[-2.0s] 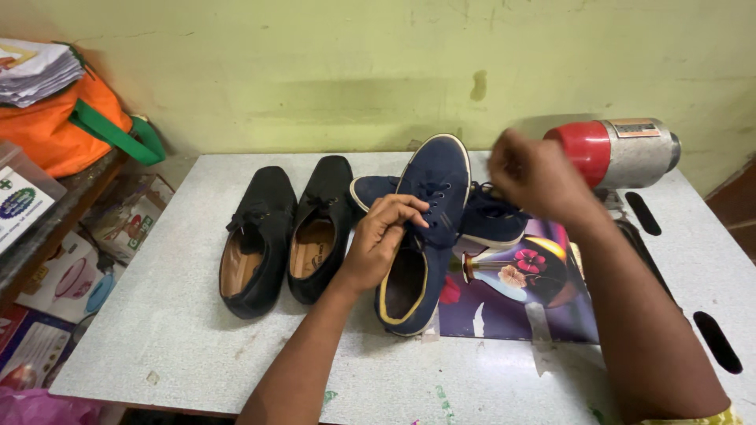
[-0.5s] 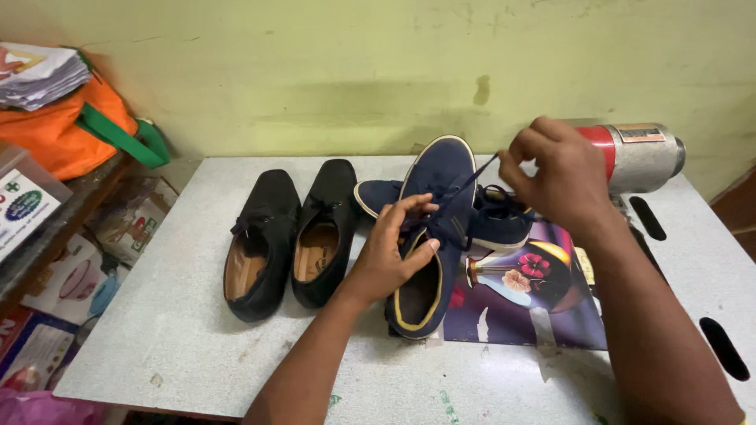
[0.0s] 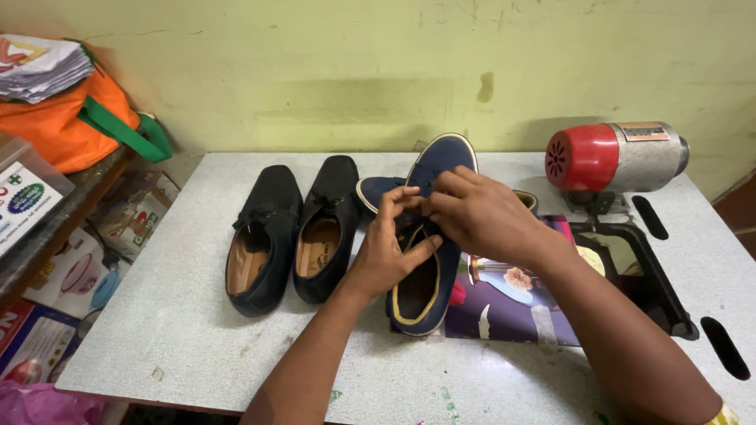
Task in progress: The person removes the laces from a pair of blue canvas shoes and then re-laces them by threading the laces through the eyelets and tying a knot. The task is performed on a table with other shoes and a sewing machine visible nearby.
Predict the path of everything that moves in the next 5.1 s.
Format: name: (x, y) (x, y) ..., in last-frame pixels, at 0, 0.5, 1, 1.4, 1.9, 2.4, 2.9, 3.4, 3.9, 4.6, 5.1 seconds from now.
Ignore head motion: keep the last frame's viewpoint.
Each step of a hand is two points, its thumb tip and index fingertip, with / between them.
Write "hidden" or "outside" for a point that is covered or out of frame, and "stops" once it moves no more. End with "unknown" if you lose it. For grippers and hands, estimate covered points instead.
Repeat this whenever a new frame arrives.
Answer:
blue canvas shoe: (432, 231) (429, 231) (430, 233) (429, 232) (465, 255) (463, 256) (455, 256) stops
navy blue shoelace: (428, 210) (434, 205) (425, 211) (431, 208) (459, 217) (452, 240) (449, 232) (445, 233) (449, 235) (448, 226) (444, 230)
left hand: (441, 240)/(414, 190) (428, 218)/(423, 212) (380, 191)/(397, 193) (374, 195)/(395, 205) (461, 248)/(445, 208) (432, 235)/(431, 238) (342, 193)/(360, 206) (413, 227)/(401, 216) (444, 255)/(444, 214) (378, 209)/(379, 178) (379, 217)/(373, 206)
right hand: (433, 222)/(428, 209) (450, 194)/(473, 191) (447, 251)/(450, 228) (484, 175)/(490, 169) (463, 179)/(465, 173) (458, 188)/(456, 185) (455, 205)/(452, 195) (540, 158)/(531, 140) (458, 260)/(451, 236) (517, 152)/(516, 150) (474, 226)/(476, 218)

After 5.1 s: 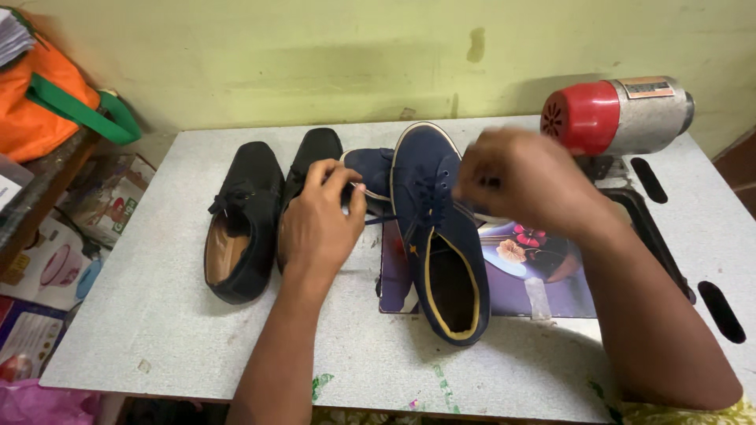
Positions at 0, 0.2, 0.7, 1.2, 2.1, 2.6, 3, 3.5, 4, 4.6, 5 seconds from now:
navy blue shoelace: (431, 203) (432, 198) (430, 198) (433, 196) (438, 194) (443, 195) (391, 220) (436, 204) (439, 204) (433, 198) (436, 189)
left hand: (361, 193)/(355, 180) (412, 225)/(397, 186) (425, 215)/(415, 211) (470, 176)/(464, 188) (442, 226)/(432, 209) (451, 216)/(438, 226) (128, 136)/(160, 159) (390, 204)/(374, 212) (434, 256)/(429, 180) (401, 192)/(410, 177) (415, 209)/(421, 203)
right hand: (463, 198)/(465, 188) (452, 254)/(455, 224) (434, 241)/(457, 220) (443, 246)/(463, 226) (443, 242)/(450, 217) (447, 235)/(457, 209) (456, 234)/(458, 228) (553, 143)/(552, 149) (455, 210)/(447, 196) (517, 188)/(518, 182) (424, 270)/(445, 214)

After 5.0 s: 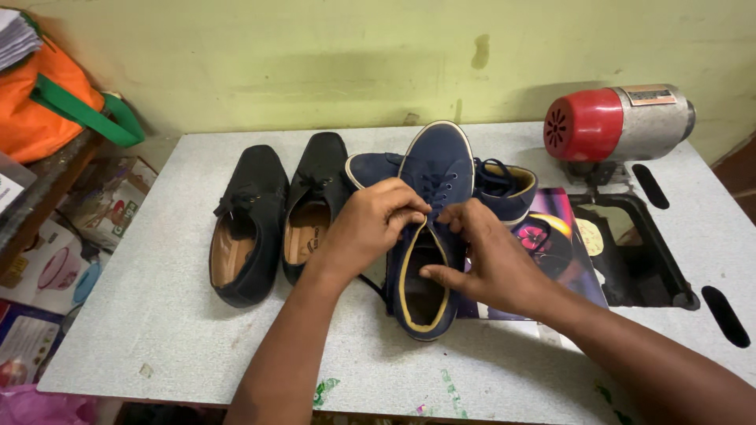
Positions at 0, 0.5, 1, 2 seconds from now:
right hand: (427, 275)/(447, 218) (437, 271)/(464, 255) (437, 274)/(460, 256) (458, 260)/(481, 253)

